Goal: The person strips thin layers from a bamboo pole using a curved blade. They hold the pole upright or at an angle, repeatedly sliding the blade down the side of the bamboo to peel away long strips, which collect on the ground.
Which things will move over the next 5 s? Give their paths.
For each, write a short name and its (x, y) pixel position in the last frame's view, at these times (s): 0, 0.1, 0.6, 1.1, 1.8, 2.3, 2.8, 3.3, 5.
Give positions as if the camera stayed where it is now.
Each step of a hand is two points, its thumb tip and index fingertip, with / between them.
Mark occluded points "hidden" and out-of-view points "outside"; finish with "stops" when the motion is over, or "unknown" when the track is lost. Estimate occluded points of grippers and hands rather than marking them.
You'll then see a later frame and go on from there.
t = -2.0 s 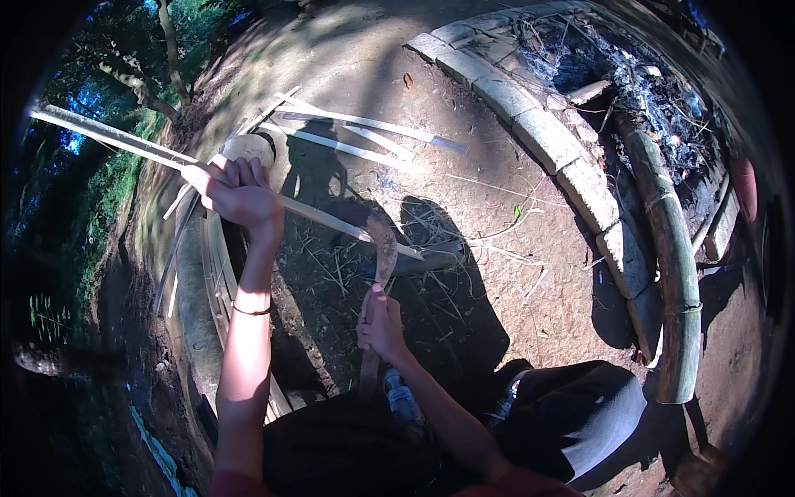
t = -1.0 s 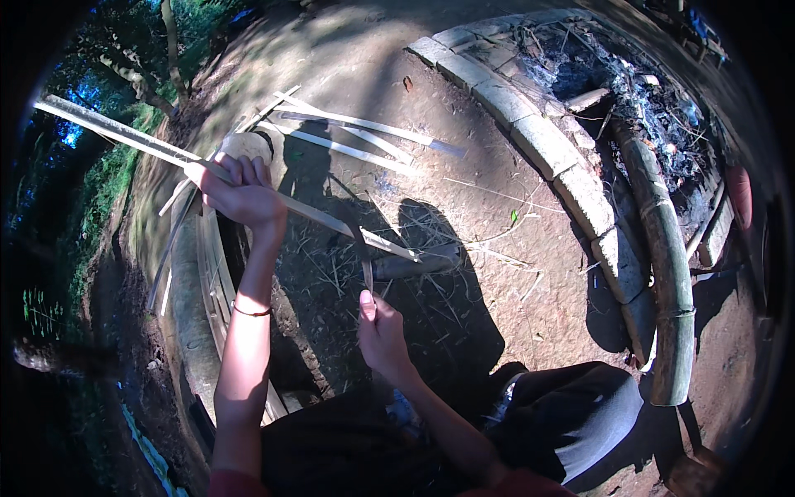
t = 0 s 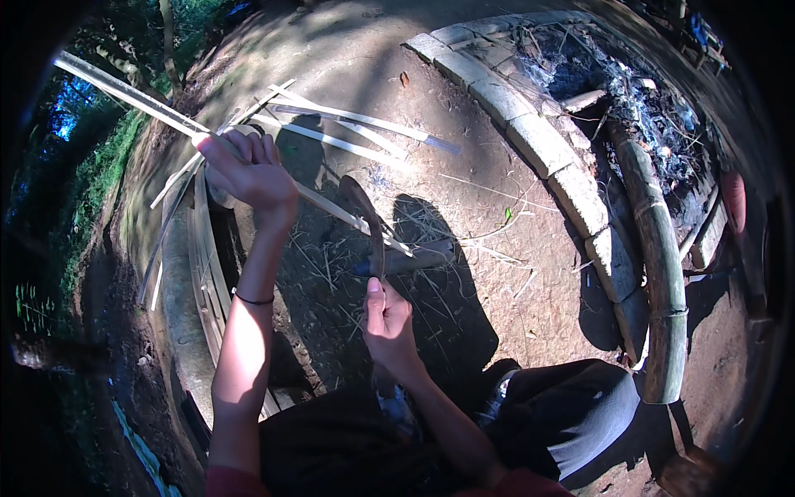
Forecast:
long pale bamboo slat with pointed end: (306, 193) (306, 194) (303, 193) (314, 201) (327, 198) (314, 202) (316, 204) (319, 202) (341, 194)
curved sickle with wooden handle: (378, 252) (366, 258) (369, 260) (364, 261) (383, 260) (404, 254) (384, 254) (374, 253) (386, 250)
left hand: (194, 140)/(233, 153) (192, 140)/(233, 156) (190, 145)/(232, 163) (198, 138)/(248, 162) (215, 126)/(254, 155) (203, 141)/(240, 156) (204, 140)/(244, 155) (209, 131)/(253, 155) (223, 131)/(276, 149)
right hand: (370, 285)/(367, 303) (361, 288)/(363, 299) (367, 292)/(372, 306) (360, 296)/(365, 312) (375, 293)/(370, 316) (395, 281)/(379, 311) (381, 287)/(377, 306) (373, 282)/(376, 296) (391, 278)/(400, 285)

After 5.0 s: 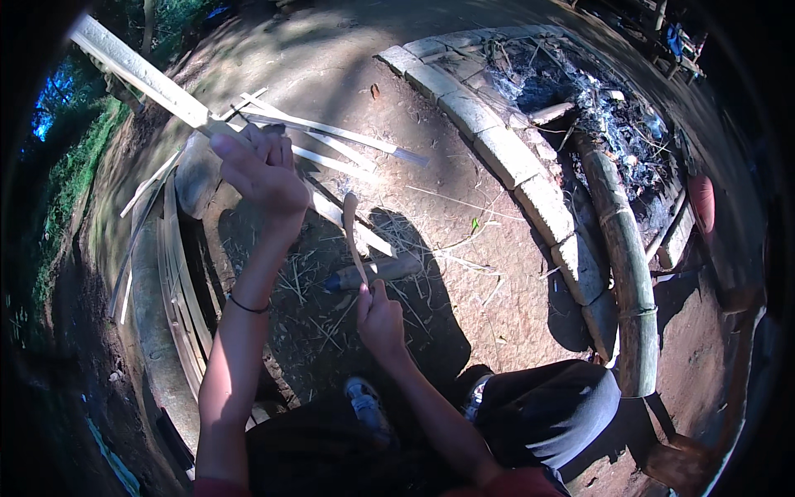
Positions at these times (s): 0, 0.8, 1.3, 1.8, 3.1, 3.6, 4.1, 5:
long pale bamboo slat with pointed end: (319, 204) (334, 206) (318, 203) (308, 200) (318, 190) (298, 195) (314, 192) (294, 184)
curved sickle with wooden handle: (358, 260) (378, 258) (385, 257) (369, 264) (367, 264) (339, 261) (364, 262) (373, 258)
left hand: (207, 136)/(256, 157) (219, 133)/(265, 157) (238, 88)/(275, 140) (225, 79)/(268, 121) (226, 97)/(253, 138) (195, 118)/(235, 147) (219, 105)/(251, 138) (178, 132)/(247, 145)
right hand: (363, 287)/(372, 295) (375, 287)/(371, 309) (382, 287)/(375, 318) (369, 299)/(371, 323) (361, 294)/(357, 312) (338, 292)/(343, 294) (362, 289)/(360, 310) (370, 280)/(354, 311)

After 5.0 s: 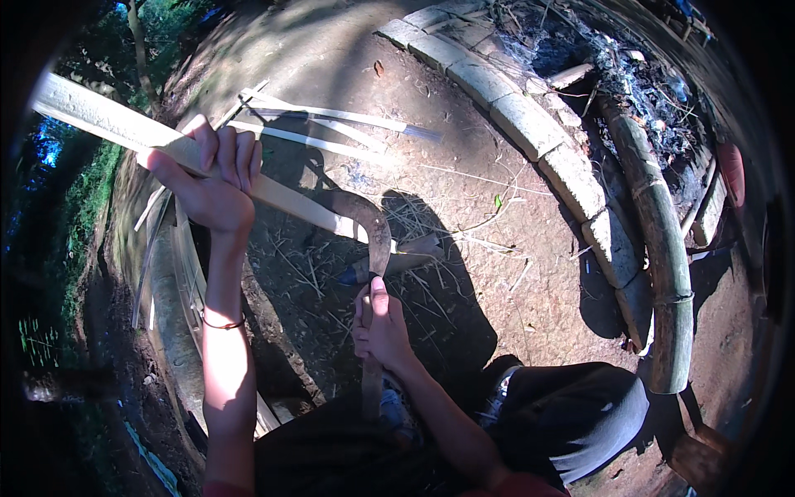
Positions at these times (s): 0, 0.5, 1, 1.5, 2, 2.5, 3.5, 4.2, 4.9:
long pale bamboo slat with pointed end: (267, 191) (267, 193) (298, 208) (280, 215) (275, 202) (255, 194) (254, 173) (265, 177) (271, 205)
curved sickle with wooden handle: (379, 253) (347, 271) (359, 264) (367, 269) (420, 240) (382, 273) (564, 195) (437, 216) (372, 231)
left hand: (133, 166)/(209, 160) (132, 167)/(211, 161) (150, 158)/(229, 155) (154, 152)/(207, 171) (169, 128)/(222, 149) (160, 135)/(206, 151) (169, 123)/(226, 126) (170, 111)/(232, 129) (162, 123)/(250, 134)
right hand: (377, 279)/(363, 313) (346, 306)/(350, 316) (355, 300)/(358, 300) (362, 305)/(363, 321) (420, 281)/(387, 312) (379, 316)/(376, 343) (527, 258)/(516, 285) (434, 268)/(422, 293) (371, 267)/(367, 291)

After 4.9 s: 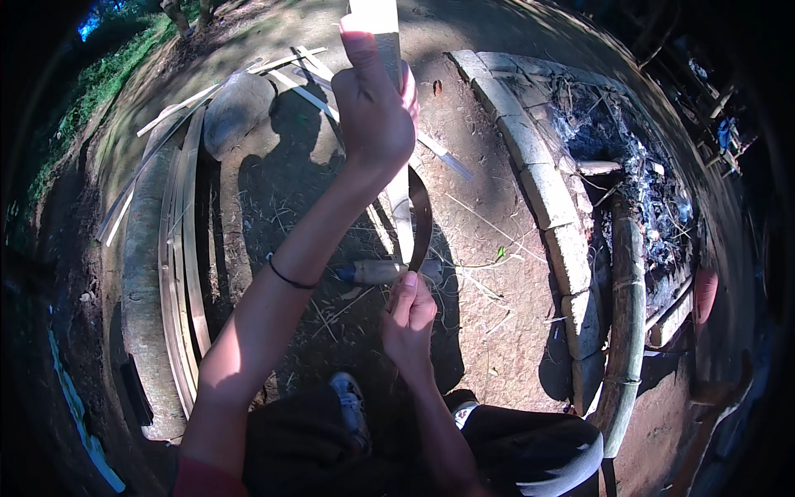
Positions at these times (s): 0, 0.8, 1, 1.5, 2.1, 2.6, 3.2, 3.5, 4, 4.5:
long pale bamboo slat with pointed end: (397, 186) (417, 185) (412, 193) (424, 204) (429, 215) (413, 206) (419, 224) (428, 248) (439, 237) (450, 240)
curved sickle with wooden handle: (421, 242) (421, 270) (413, 259) (414, 256) (415, 254) (438, 275) (452, 272) (412, 281) (408, 276) (414, 267)
left hand: (338, 31)/(394, 104) (350, 27)/(401, 100) (336, 35)/(385, 104) (351, 37)/(392, 111) (344, 45)/(401, 115) (338, 44)/(403, 105) (357, 38)/(394, 121) (360, 49)/(401, 132) (368, 50)/(407, 133) (378, 50)/(415, 140)
right hand: (410, 275)/(393, 295) (406, 299)/(396, 310) (396, 289)/(385, 298) (400, 286)/(388, 293) (400, 285)/(391, 289) (422, 304)/(404, 317) (436, 302)/(415, 317) (395, 310)/(385, 315) (394, 306)/(386, 312) (399, 298)/(389, 305)

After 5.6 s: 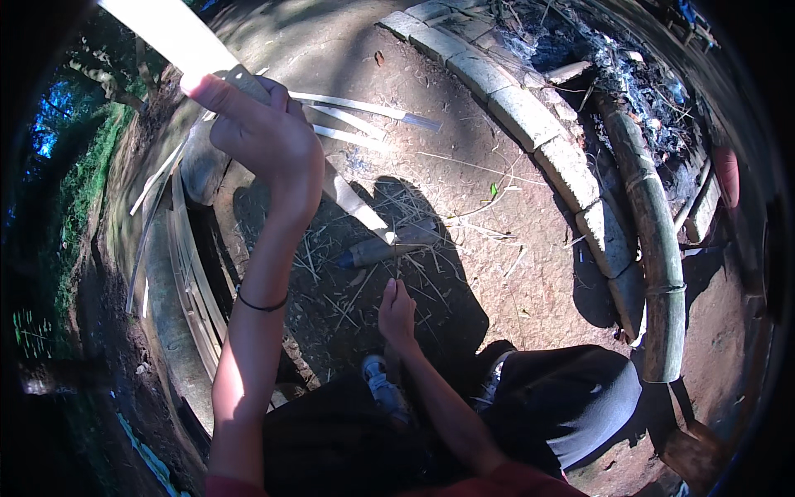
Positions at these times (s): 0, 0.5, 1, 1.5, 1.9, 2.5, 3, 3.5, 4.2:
long pale bamboo slat with pointed end: (333, 184) (321, 185) (314, 190) (292, 177) (297, 184) (290, 184) (295, 185) (280, 188) (287, 185)
curved sickle with wooden handle: (397, 258) (383, 252) (386, 250) (403, 229) (386, 236) (351, 249) (357, 257) (368, 260) (351, 259)
left hand: (188, 90)/(271, 99) (178, 93)/(255, 117) (178, 99)/(252, 113) (172, 101)/(242, 107) (189, 94)/(242, 126) (176, 102)/(231, 140) (176, 110)/(221, 142) (151, 128)/(206, 155) (159, 115)/(213, 149)
right hand: (391, 280)/(390, 292) (372, 280)/(371, 291) (376, 279)/(373, 294) (398, 259)/(381, 281) (379, 277)/(366, 303) (343, 287)/(341, 298) (354, 288)/(355, 298) (364, 289)/(364, 298) (343, 293)/(343, 303)

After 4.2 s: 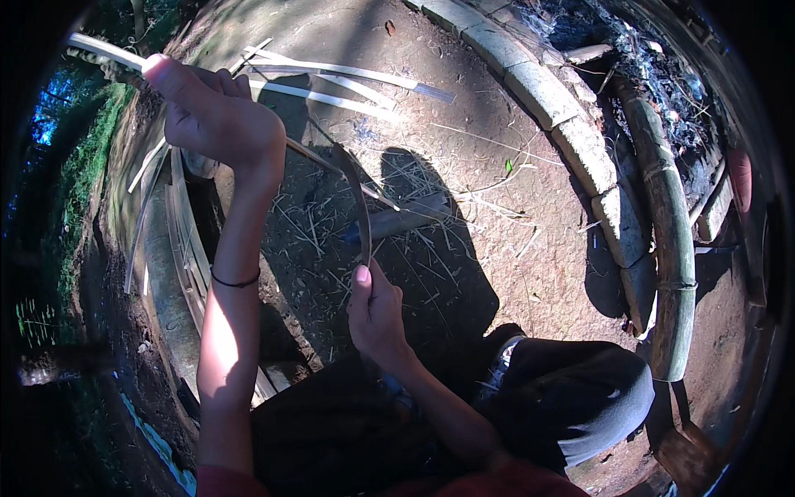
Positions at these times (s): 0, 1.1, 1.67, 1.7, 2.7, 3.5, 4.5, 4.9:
long pale bamboo slat with pointed end: (296, 147) (303, 141) (290, 138) (290, 137) (276, 137) (276, 139) (284, 150) (290, 159)
curved sickle with wooden handle: (365, 232) (389, 232) (376, 225) (375, 225) (377, 233) (385, 239) (408, 226) (412, 226)
left hand: (145, 71)/(209, 108) (172, 53)/(221, 92) (157, 57)/(202, 94) (159, 54)/(203, 93) (154, 55)/(202, 99) (157, 52)/(200, 97) (181, 63)/(206, 78) (203, 53)/(221, 72)
right hand: (355, 270)/(354, 280) (389, 263)/(389, 275) (374, 260)/(375, 279) (374, 260)/(375, 279) (376, 264)/(376, 276) (381, 267)/(382, 280) (398, 263)/(396, 277) (403, 266)/(402, 278)

